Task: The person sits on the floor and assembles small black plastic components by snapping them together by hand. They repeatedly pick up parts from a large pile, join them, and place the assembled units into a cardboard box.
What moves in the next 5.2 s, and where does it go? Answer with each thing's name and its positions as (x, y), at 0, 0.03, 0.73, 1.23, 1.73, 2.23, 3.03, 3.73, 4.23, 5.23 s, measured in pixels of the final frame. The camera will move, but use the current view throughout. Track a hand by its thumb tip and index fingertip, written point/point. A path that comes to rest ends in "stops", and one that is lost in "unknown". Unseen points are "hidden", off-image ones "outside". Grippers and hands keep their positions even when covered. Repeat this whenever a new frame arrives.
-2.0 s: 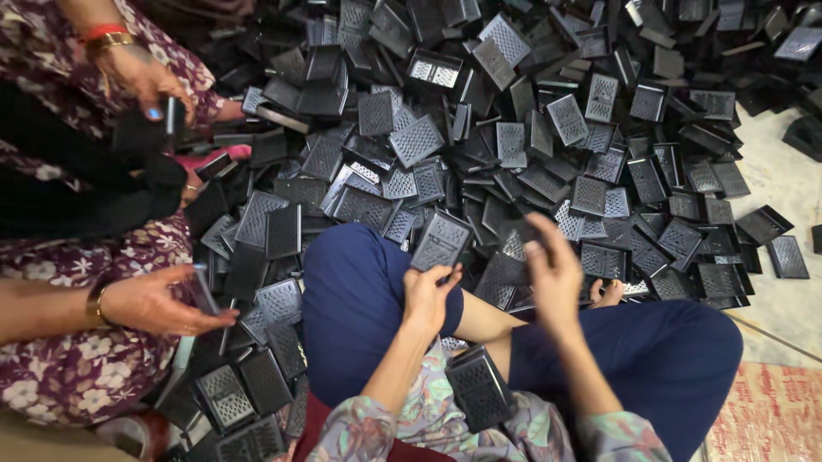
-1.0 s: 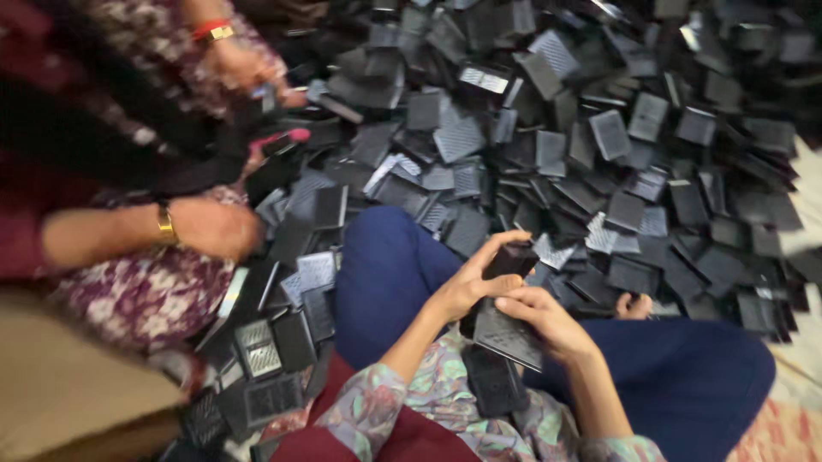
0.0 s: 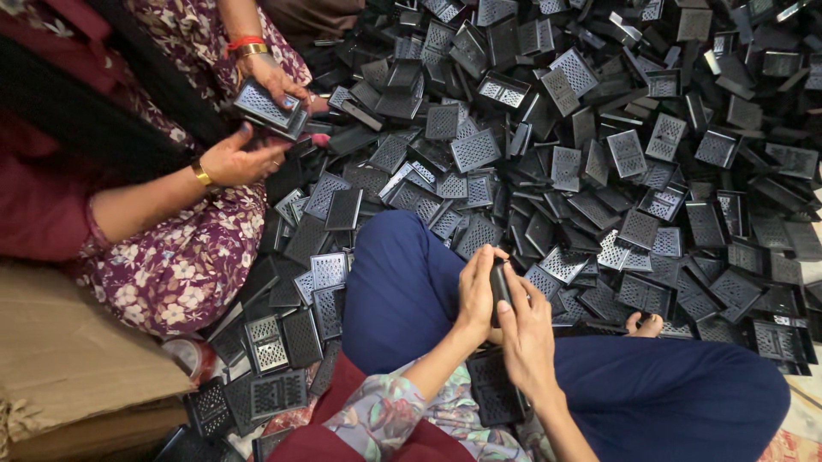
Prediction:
black perforated plastic case half: (497, 285) (496, 286) (490, 297) (520, 284) (478, 351) (470, 345) stops
black perforated plastic case half: (503, 290) (503, 291) (495, 299) (522, 286) hidden hidden hidden hidden hidden hidden
black perforated plastic case half: hidden hidden hidden hidden hidden (484, 273) (476, 284) (494, 297) (480, 278) (483, 270)
black perforated plastic case half: hidden hidden hidden hidden hidden hidden (515, 306) (505, 298) (487, 283) (487, 275)
left hand: (486, 249)/(505, 260) (485, 250)/(504, 260) (481, 252)/(491, 266) (503, 273)/(504, 258) (490, 318)/(493, 305) (484, 241)/(494, 244) (482, 257)/(491, 265) (483, 259)/(501, 268) (467, 249)/(487, 257) (495, 250)/(492, 241)
right hand: (504, 303)/(510, 269) (504, 304)/(510, 270) (486, 326)/(501, 282) (527, 298)/(538, 283) (588, 291)/(598, 287) (499, 289)/(501, 288) (518, 307)/(523, 297) (501, 287)/(517, 282) (478, 287)/(491, 270) (470, 301)/(488, 257)

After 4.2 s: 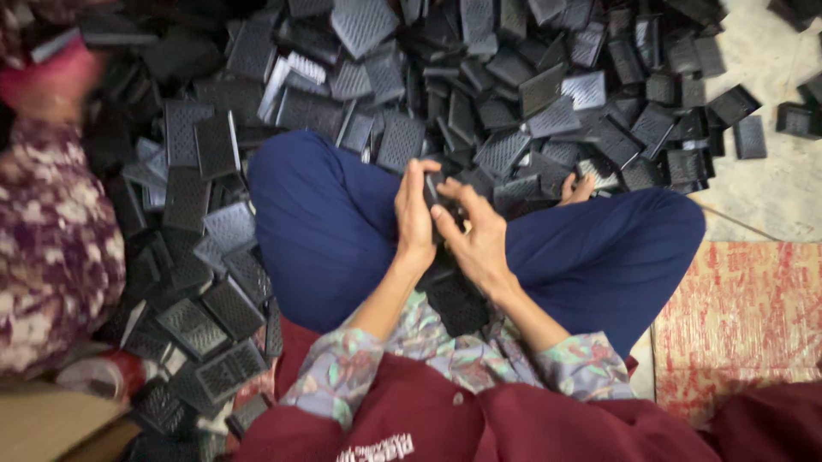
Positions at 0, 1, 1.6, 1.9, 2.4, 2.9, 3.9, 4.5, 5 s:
assembled black plastic case: (456, 300) (456, 300) (456, 300) (459, 322) (453, 321) (588, 227) (397, 215) hidden hidden
black perforated plastic case half: (434, 199) (434, 188) (489, 218) (481, 292) hidden hidden hidden hidden hidden
black perforated plastic case half: (443, 203) (440, 192) (491, 221) hidden hidden hidden hidden hidden hidden
left hand: (408, 166)/(434, 169) (443, 158)/(434, 147) (441, 199)/(445, 200) (441, 258)/(426, 238) (459, 314)/(457, 274) (479, 281)/(473, 267) (380, 243)/(420, 217) (430, 283)/(441, 264) (372, 69)/(382, 67)
right hand: (435, 212)/(445, 187) (430, 231)/(437, 171) (494, 234)/(507, 205) (469, 317)/(471, 274) (463, 381)/(465, 303) (627, 291)/(593, 230) (411, 318)/(372, 288) (426, 383)/(399, 365) (510, 189)/(514, 146)

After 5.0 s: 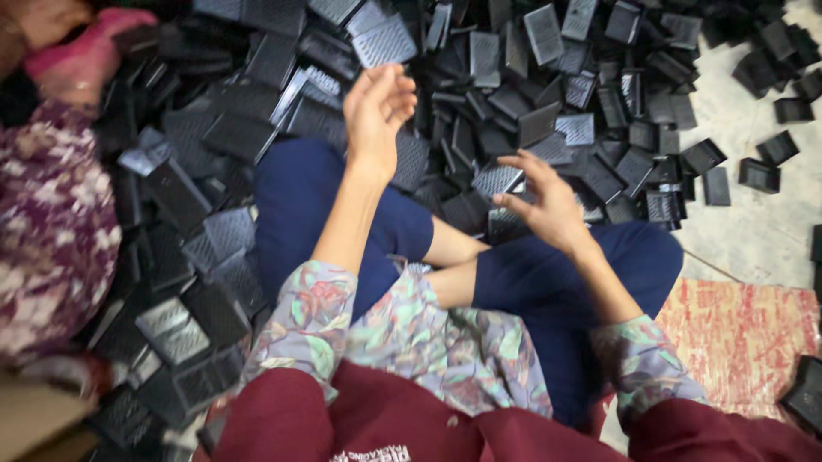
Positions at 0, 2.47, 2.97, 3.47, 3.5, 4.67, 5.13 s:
left hand: (386, 76)/(394, 76) (359, 121)/(362, 119) (375, 136)/(376, 133) (368, 131)/(370, 130) (366, 130)/(369, 129) (297, 118)/(308, 124) (312, 130)/(323, 131)

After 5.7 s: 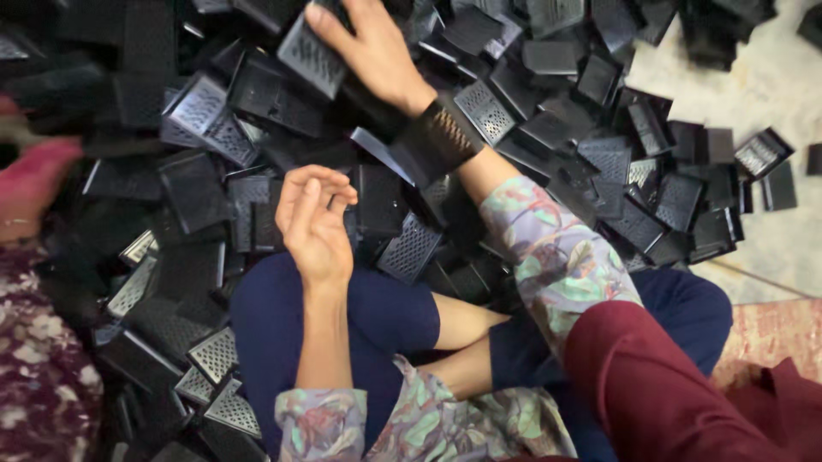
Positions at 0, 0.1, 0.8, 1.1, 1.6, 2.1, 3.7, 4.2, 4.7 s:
left hand: (309, 182)/(320, 173) (301, 179)/(311, 172) (423, 198)/(430, 199) (523, 290)/(515, 281) (513, 325)/(485, 302) (486, 379)/(466, 356) outside (405, 348)/(386, 344) (345, 377)/(338, 358)

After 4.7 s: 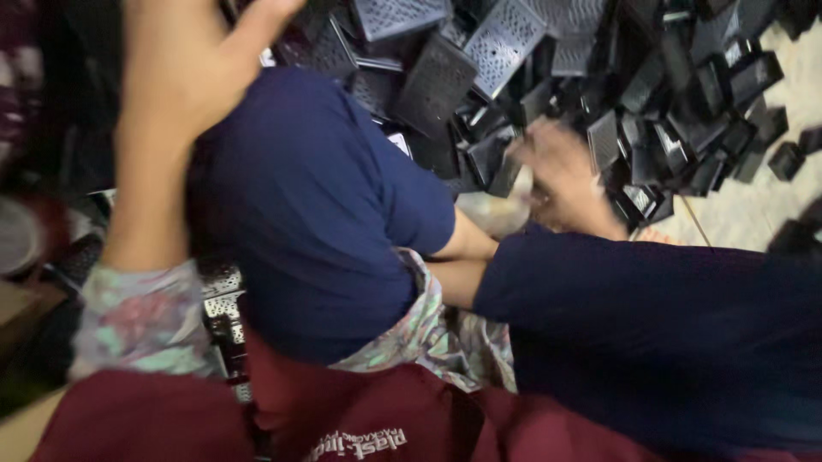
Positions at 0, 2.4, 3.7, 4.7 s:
left hand: (261, 44)/(258, 23) (490, 106)/(567, 29) (549, 106)/(588, 71) (576, 108)/(580, 77)
right hand: (527, 190)/(522, 154) (549, 167)/(553, 120) (644, 82)/(655, 64) unknown

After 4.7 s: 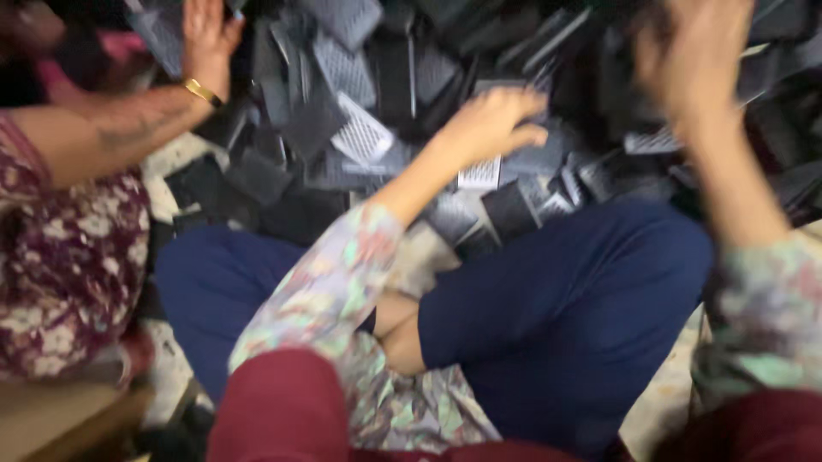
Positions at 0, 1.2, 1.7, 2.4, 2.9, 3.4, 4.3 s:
left hand: (536, 141)/(533, 107) (494, 194)/(474, 165) (444, 140)/(448, 134) (378, 118)/(396, 107) (179, 201)/(193, 185) (310, 279)/(312, 249) (340, 217)/(342, 189)

